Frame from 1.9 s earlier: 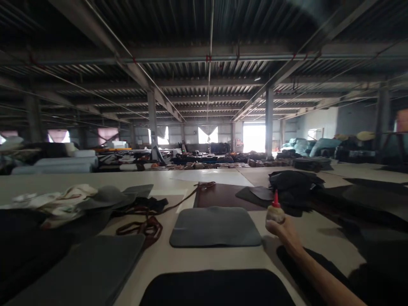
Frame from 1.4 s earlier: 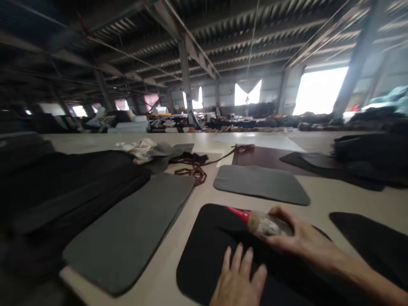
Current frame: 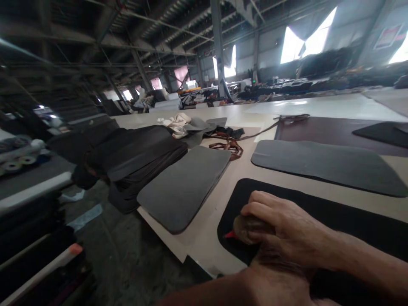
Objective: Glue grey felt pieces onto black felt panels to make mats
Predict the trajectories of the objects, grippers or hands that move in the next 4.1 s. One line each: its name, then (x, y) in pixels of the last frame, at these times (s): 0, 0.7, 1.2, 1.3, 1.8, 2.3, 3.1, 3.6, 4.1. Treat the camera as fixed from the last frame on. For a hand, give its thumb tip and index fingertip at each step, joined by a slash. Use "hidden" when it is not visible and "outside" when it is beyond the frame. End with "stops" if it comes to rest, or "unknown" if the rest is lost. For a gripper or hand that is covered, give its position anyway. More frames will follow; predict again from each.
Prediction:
glue bottle with red nozzle: (249, 229) (257, 178) (263, 171) (268, 171) (343, 185) outside outside hidden hidden
left hand: outside/(331, 249) outside/(323, 251) outside/(323, 250) outside/(323, 251) (314, 271)/(308, 242) (291, 242)/(290, 224) (271, 228)/(267, 198) stops
right hand: (252, 231)/(248, 227) (256, 178)/(258, 174) (265, 171)/(265, 166) (269, 172)/(269, 166) (344, 185)/(342, 176) outside outside unknown

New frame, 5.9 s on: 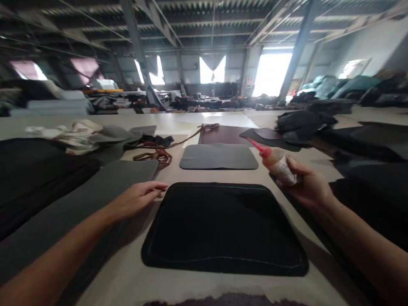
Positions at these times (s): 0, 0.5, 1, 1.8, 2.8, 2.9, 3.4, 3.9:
glue bottle with red nozzle: (278, 165) (304, 152) (308, 196) (303, 196) (299, 150) (296, 150) (277, 140) (268, 150)
right hand: (286, 161)/(281, 157) (313, 150)/(309, 154) (309, 191)/(306, 183) (305, 192)/(302, 190) (310, 147)/(306, 150) (305, 147)/(300, 150) (276, 140)/(276, 141) (271, 147)/(274, 148)

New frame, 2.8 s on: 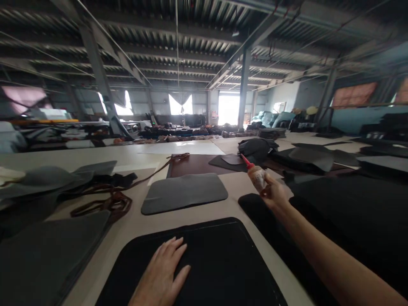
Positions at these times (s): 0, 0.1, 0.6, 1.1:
glue bottle with red nozzle: (257, 177) (255, 177) (240, 168) (234, 178)
right hand: (264, 173)/(262, 176) (261, 173)/(258, 177) (239, 168)/(239, 169) (236, 175)/(239, 175)

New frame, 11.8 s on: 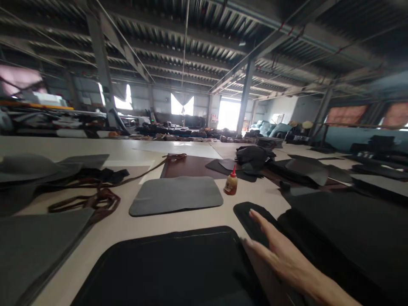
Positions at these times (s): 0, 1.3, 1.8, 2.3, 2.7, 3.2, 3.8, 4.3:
glue bottle with red nozzle: (231, 184) (230, 187) (201, 237) (181, 282) outside outside outside outside
right hand: (254, 239)/(253, 213) (224, 192)/(222, 186) (210, 246)/(207, 226) (184, 262)/(183, 253) outside outside outside outside

